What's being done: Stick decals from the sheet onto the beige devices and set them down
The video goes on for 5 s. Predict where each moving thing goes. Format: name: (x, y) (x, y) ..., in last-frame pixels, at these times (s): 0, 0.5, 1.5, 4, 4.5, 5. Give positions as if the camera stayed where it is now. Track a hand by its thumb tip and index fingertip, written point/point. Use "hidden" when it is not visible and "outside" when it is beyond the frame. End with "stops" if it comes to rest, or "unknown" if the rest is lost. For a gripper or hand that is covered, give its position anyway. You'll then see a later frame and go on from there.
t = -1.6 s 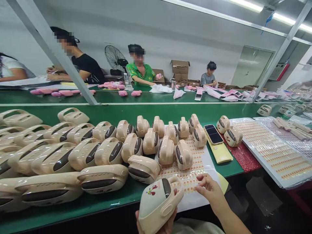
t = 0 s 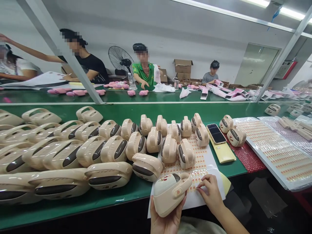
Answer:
beige device with handle: (171, 194) (172, 194) (182, 200) (209, 112) stops
beige device with handle: (226, 124) (226, 124) (226, 124) (226, 114) (180, 191) hidden
left hand: (154, 198)/(171, 184) (158, 196)/(170, 182) (181, 215)/(179, 187) unknown
right hand: (199, 186)/(198, 188) (189, 196)/(185, 185) (182, 187)/(187, 188) (230, 110)/(232, 112) (192, 179)/(186, 186) (195, 187)/(194, 190)

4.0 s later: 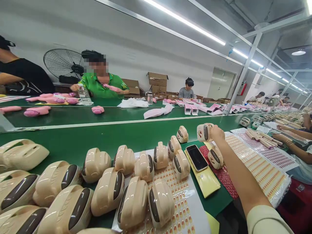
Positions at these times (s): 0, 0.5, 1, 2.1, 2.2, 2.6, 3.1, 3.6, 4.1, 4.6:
beige device with handle: (205, 132) outside hidden outside outside outside outside outside outside outside
right hand: (209, 129)/(210, 130) outside outside outside outside outside outside outside outside outside

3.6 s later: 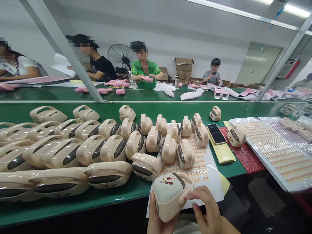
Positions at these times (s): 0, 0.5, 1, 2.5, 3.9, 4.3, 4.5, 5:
beige device with handle: (171, 195) (170, 193) (184, 205) (203, 185) (209, 112) stops
beige device with handle: (236, 137) (236, 137) (236, 137) (236, 137) (239, 137) (182, 195) (176, 197) (160, 200)
left hand: (154, 194)/(165, 183) (154, 192)/(164, 181) (187, 233)/(175, 192) unknown
right hand: (197, 203)/(193, 193) (196, 204)/(193, 191) (189, 186)/(193, 186) (202, 164)/(199, 171) (248, 134)/(247, 134) (191, 183)/(187, 182) (186, 190)/(183, 184) (187, 187)/(188, 190)

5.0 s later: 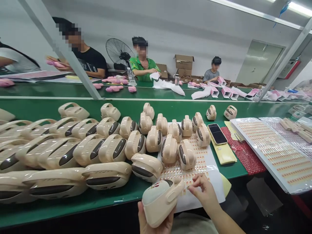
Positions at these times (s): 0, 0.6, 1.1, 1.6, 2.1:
beige device with handle: (161, 201) (166, 198) (166, 199) (162, 199) (176, 206)
left hand: (144, 203)/(155, 189) (150, 201)/(162, 187) (150, 203)/(161, 189) (145, 203)/(154, 191) (177, 227)/(170, 190)
right hand: (187, 188)/(189, 191) (178, 192)/(181, 199) (187, 186)/(187, 177) (186, 189)/(184, 190) (176, 195)/(178, 195)

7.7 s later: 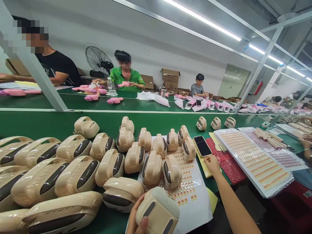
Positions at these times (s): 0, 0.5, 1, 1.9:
right hand: (205, 159)/(205, 162) (184, 186)/(186, 191) (169, 202)/(170, 207) (199, 152)/(203, 140)

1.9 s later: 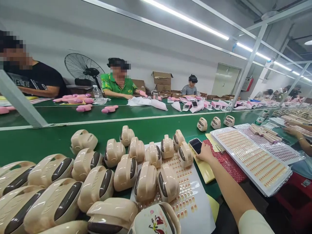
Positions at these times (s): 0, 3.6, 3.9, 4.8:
right hand: (197, 156)/(201, 143) (180, 231)/(174, 221) (168, 231)/outside outside

